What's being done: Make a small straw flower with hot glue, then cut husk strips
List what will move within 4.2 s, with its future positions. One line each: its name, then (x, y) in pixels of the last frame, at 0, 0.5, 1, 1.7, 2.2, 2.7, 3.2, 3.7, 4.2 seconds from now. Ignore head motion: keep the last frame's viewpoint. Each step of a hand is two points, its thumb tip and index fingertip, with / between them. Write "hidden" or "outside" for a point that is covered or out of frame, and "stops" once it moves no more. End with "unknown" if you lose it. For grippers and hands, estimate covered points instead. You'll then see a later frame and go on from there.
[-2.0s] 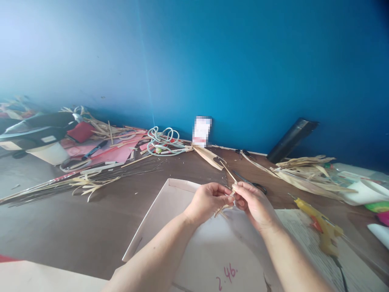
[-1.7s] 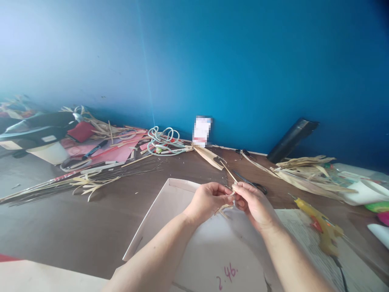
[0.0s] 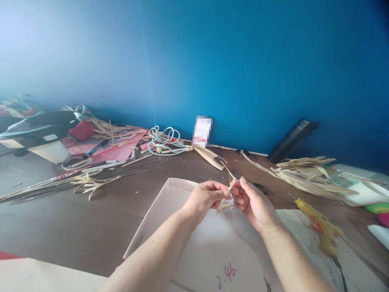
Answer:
small straw flower stem: (229, 189) (221, 186) (213, 180) (215, 182) (216, 183) (219, 186) stops
short straw petal strip: hidden hidden hidden (218, 205) (234, 189) stops
left hand: (232, 191)/(228, 193) (224, 185)/(223, 186) (217, 180)/(214, 181) (219, 181)/(216, 184) (220, 183)/(217, 185) (222, 184)/(220, 188) (224, 186)/(222, 189) stops
right hand: (240, 179)/(233, 186) (237, 182)/(233, 186) (226, 197)/(224, 200) (223, 206)/(221, 209) (236, 185)/(236, 186) (238, 184)/(239, 185) (238, 183)/(240, 182) (241, 182)/(240, 180) (242, 181)/(237, 174)

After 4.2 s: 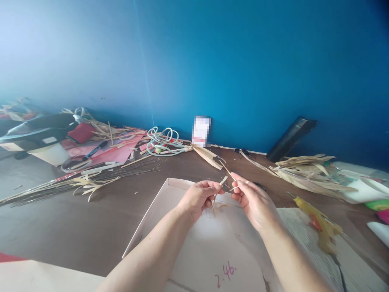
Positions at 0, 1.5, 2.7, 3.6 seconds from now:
small straw flower stem: (219, 187) (222, 187) (226, 190) (227, 190)
left hand: (222, 185)/(220, 189) (224, 188)/(222, 189) (230, 192)/(223, 192) (231, 193)/(229, 192)
right hand: (239, 180)/(235, 173) (239, 180)/(237, 181) stops

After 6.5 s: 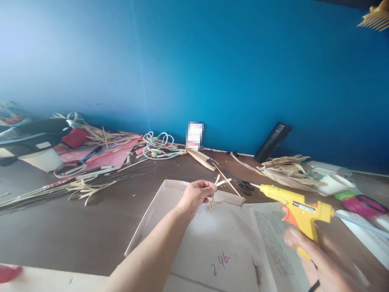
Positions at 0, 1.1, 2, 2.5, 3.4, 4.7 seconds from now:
yellow hot glue gun: (299, 208) (258, 211) (250, 210) (250, 210) (280, 207) (298, 219)
right hand: (293, 231)/(289, 222) (244, 226)/(244, 217) (239, 226)/(240, 220) (238, 225)/(239, 222) (267, 217)/(264, 211) (283, 207)/(280, 210)

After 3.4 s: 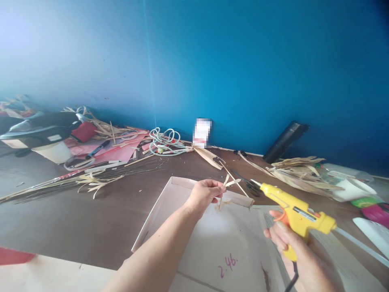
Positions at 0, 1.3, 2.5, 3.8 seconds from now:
yellow hot glue gun: (298, 213) (316, 227) stops
right hand: (280, 222)/(276, 215) (298, 212)/(293, 214) (230, 183)/(229, 190) (232, 183)/(229, 189)

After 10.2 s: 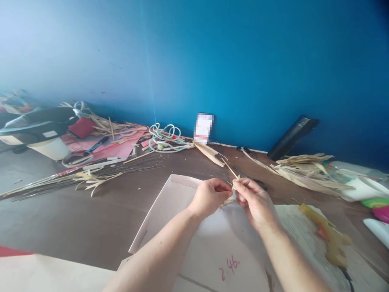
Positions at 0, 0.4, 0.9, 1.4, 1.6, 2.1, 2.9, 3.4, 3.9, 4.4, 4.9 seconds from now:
small straw flower stem: (233, 187) (233, 187) (233, 186) (231, 186) (231, 185) (229, 185) (228, 184) (227, 185) (228, 185) (226, 184) (220, 181)
short straw petal strip: (237, 179) (237, 179) (237, 179) (235, 178) (234, 178) (238, 180) (237, 181) (237, 181) (236, 181) (234, 178) (225, 170)
left hand: (231, 193)/(229, 192) (230, 192)/(228, 192) (231, 193)/(229, 191) (229, 192)/(228, 191) (228, 190)/(227, 190) (227, 189)/(225, 188) (225, 188)/(225, 190) (224, 188)/(225, 191) (224, 188)/(225, 192) (225, 187)/(224, 188) (224, 181)/(220, 183)

